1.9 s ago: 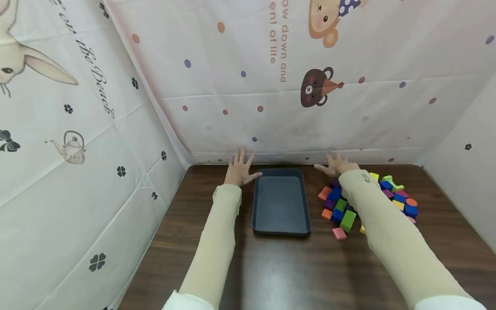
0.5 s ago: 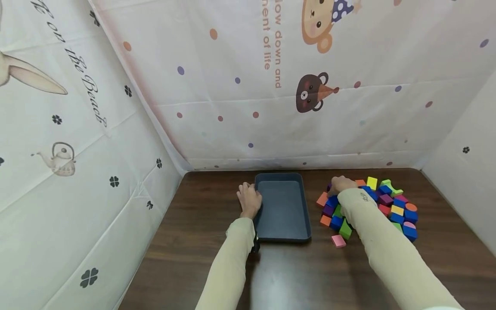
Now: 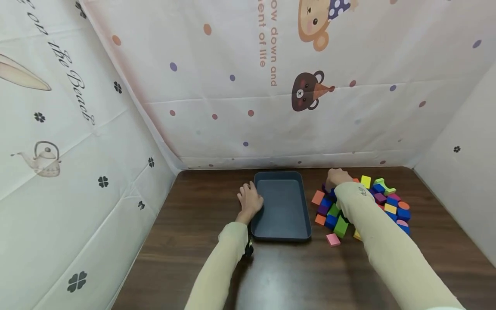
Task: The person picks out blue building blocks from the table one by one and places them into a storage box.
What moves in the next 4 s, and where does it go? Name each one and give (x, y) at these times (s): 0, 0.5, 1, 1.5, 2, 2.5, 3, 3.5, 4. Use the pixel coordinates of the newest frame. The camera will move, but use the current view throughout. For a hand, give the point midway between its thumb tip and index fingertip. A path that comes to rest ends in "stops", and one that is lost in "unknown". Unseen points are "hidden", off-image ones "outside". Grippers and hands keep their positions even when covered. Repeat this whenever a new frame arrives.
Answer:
blue cube block: hidden hidden (305, 165) (287, 172) (275, 182) (265, 190) stops
left hand: (256, 188) (258, 196) (262, 199) (264, 200) (264, 201) stops
right hand: (335, 186) (344, 170) (311, 165) (287, 172) (275, 182) (267, 190) (265, 192) (281, 181) (322, 205)

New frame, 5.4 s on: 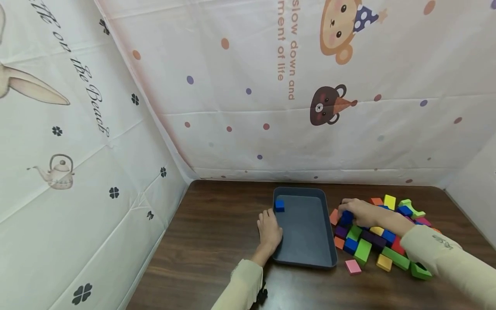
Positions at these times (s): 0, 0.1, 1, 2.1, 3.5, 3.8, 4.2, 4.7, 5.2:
blue cube block: (346, 219) (345, 213) (308, 199) (288, 207) stops
blue cube block: (365, 224) (365, 224) (365, 224) (365, 224) (365, 224) (365, 224) (365, 225) (364, 222) (351, 202)
right hand: (349, 223) (346, 218) (309, 202) (290, 207) (360, 213) (367, 225) (367, 229) (366, 225) (353, 204)

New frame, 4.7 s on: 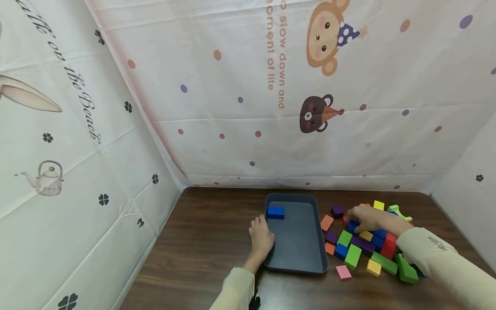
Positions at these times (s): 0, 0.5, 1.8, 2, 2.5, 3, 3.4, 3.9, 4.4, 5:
blue cube block: (353, 226) (340, 207) (289, 205) (287, 209) stops
blue cube block: (341, 251) (341, 251) (341, 251) (341, 251) (341, 251) (341, 251) (341, 251) hidden hidden (322, 208)
right hand: (355, 229) (342, 209) (291, 206) (289, 210) (289, 214) (302, 207) (331, 233) unknown

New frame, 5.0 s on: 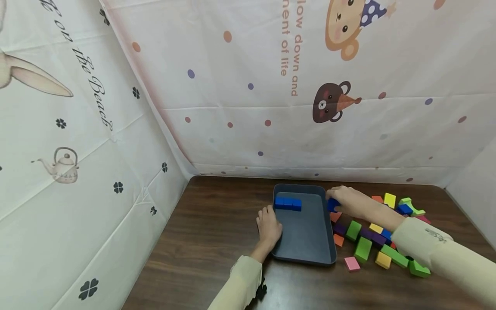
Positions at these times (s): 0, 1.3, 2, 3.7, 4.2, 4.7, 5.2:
blue cube block: (332, 205) (303, 204) (306, 206) stops
right hand: (333, 209) (306, 204) (310, 198) (379, 220) (379, 222) (385, 217) unknown

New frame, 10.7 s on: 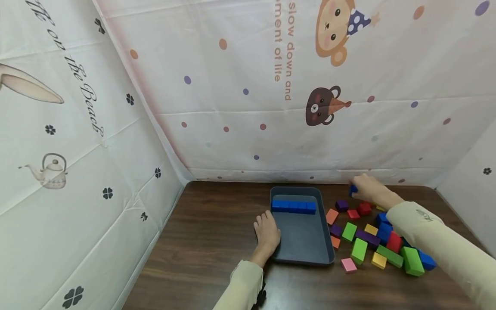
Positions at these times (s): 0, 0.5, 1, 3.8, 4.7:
blue cube block: (353, 189) (314, 193) (290, 205) (286, 215) (286, 215)
blue cube block: (383, 220) (383, 220) (383, 220) hidden (324, 194)
right hand: (355, 192) (314, 196) (291, 208) unknown

